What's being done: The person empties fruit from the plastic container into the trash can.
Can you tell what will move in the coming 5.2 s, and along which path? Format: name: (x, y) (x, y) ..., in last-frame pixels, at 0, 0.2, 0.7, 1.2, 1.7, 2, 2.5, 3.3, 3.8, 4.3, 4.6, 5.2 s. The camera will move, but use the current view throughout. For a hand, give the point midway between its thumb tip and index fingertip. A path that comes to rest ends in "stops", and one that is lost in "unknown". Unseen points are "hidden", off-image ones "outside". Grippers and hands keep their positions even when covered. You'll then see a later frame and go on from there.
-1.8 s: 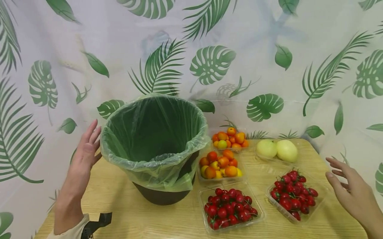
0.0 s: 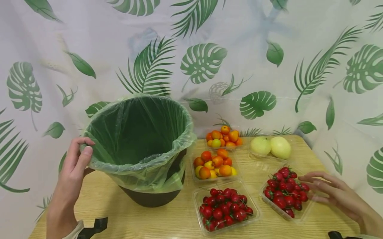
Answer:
clear plastic cherry container: (288, 195) (286, 195) (287, 195) (292, 194) (285, 179) (285, 176) (283, 163) (281, 150) (277, 138) (266, 126) (255, 121) (238, 113)
bunch of red cherries: (287, 192) (285, 192) (285, 192) (290, 191) (283, 176) (283, 175) (282, 162) (279, 148) (275, 136) (264, 125) (253, 120) (236, 111)
right hand: (305, 173) (303, 173) (302, 174) (308, 170) (306, 168) (308, 164) (309, 161) (308, 147) (307, 138) (299, 129) (289, 122) (273, 112)

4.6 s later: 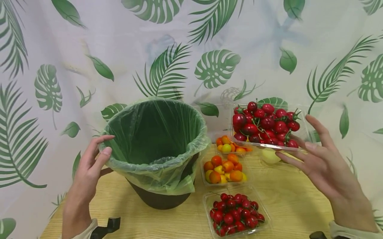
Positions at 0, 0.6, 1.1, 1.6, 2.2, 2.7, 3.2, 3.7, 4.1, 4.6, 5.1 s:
clear plastic cherry container: (268, 126) (251, 118) (238, 107) (220, 102) (206, 99) (196, 103) (188, 106) (183, 110) (182, 110) (180, 109) (178, 108)
bunch of red cherries: (266, 125) (249, 116) (236, 106) (218, 101) (205, 100) (194, 105) (188, 109) (184, 112) (184, 113) (182, 112) (181, 116)
right hand: (302, 128) (287, 118) (274, 107) (256, 99) (242, 96) (230, 98) (219, 101) (212, 105) (211, 106) (205, 109) (203, 113)

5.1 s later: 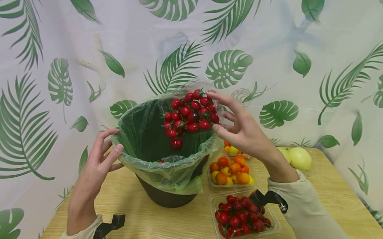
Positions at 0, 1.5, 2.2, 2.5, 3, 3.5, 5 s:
clear plastic cherry container: (190, 108) (188, 107) (205, 109) (228, 114) (274, 129) (298, 142) (306, 187)
bunch of red cherries: (190, 116) (172, 150) (171, 158) stops
right hand: (216, 113) (211, 116) (234, 114) (262, 120) (304, 137) (331, 152) (332, 175)

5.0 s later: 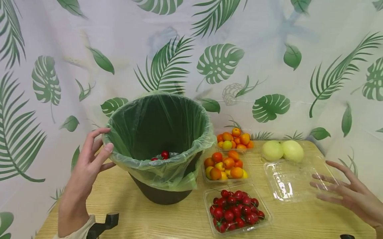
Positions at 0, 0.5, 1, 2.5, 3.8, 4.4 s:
clear plastic cherry container: (297, 179) (293, 189) stops
clear plastic cherry container: (237, 210) (237, 210) (237, 210) (235, 211) (232, 215) (240, 195)
bunch of red cherries: (236, 210) (236, 210) (236, 210) (235, 211) (231, 215) (239, 195)
right hand: (323, 167) (312, 175) (318, 167) (249, 188) (245, 188) (260, 173)

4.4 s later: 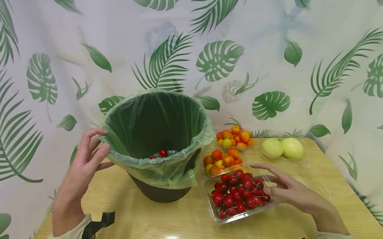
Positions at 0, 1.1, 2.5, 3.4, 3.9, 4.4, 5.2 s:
clear plastic cherry container: (241, 193) (270, 130) (222, 96) (191, 99) (188, 101) (185, 102) (181, 102)
bunch of red cherries: (239, 193) (269, 130) (220, 96) (192, 102) (188, 104) (185, 104) (182, 104)
right hand: (260, 172) (301, 122) (256, 89) (223, 90) (215, 94) (210, 95) (205, 99)

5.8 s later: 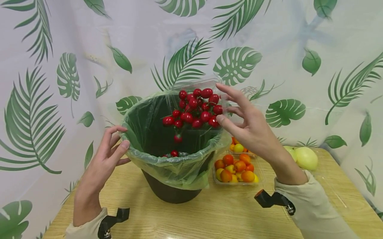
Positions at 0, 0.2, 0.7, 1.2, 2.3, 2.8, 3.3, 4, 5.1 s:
clear plastic cherry container: (195, 106) (195, 106) (193, 107) (193, 107) (227, 109) (264, 139) (271, 184) (242, 217) (238, 219)
trash can with green liner: (174, 145) (174, 145) (174, 145) (174, 145) (174, 145) (174, 145) (173, 145) (168, 146) (161, 148)
bunch of red cherries: (195, 110) (195, 113) (188, 115) (185, 122) (173, 156) stops
left hand: (139, 134) (139, 134) (139, 135) (139, 134) (139, 135) (138, 136) (138, 136) (132, 137) (125, 138)
right hand: (222, 104) (220, 105) (218, 107) (217, 108) (268, 110) (303, 139) (297, 174) (268, 198) (270, 177)

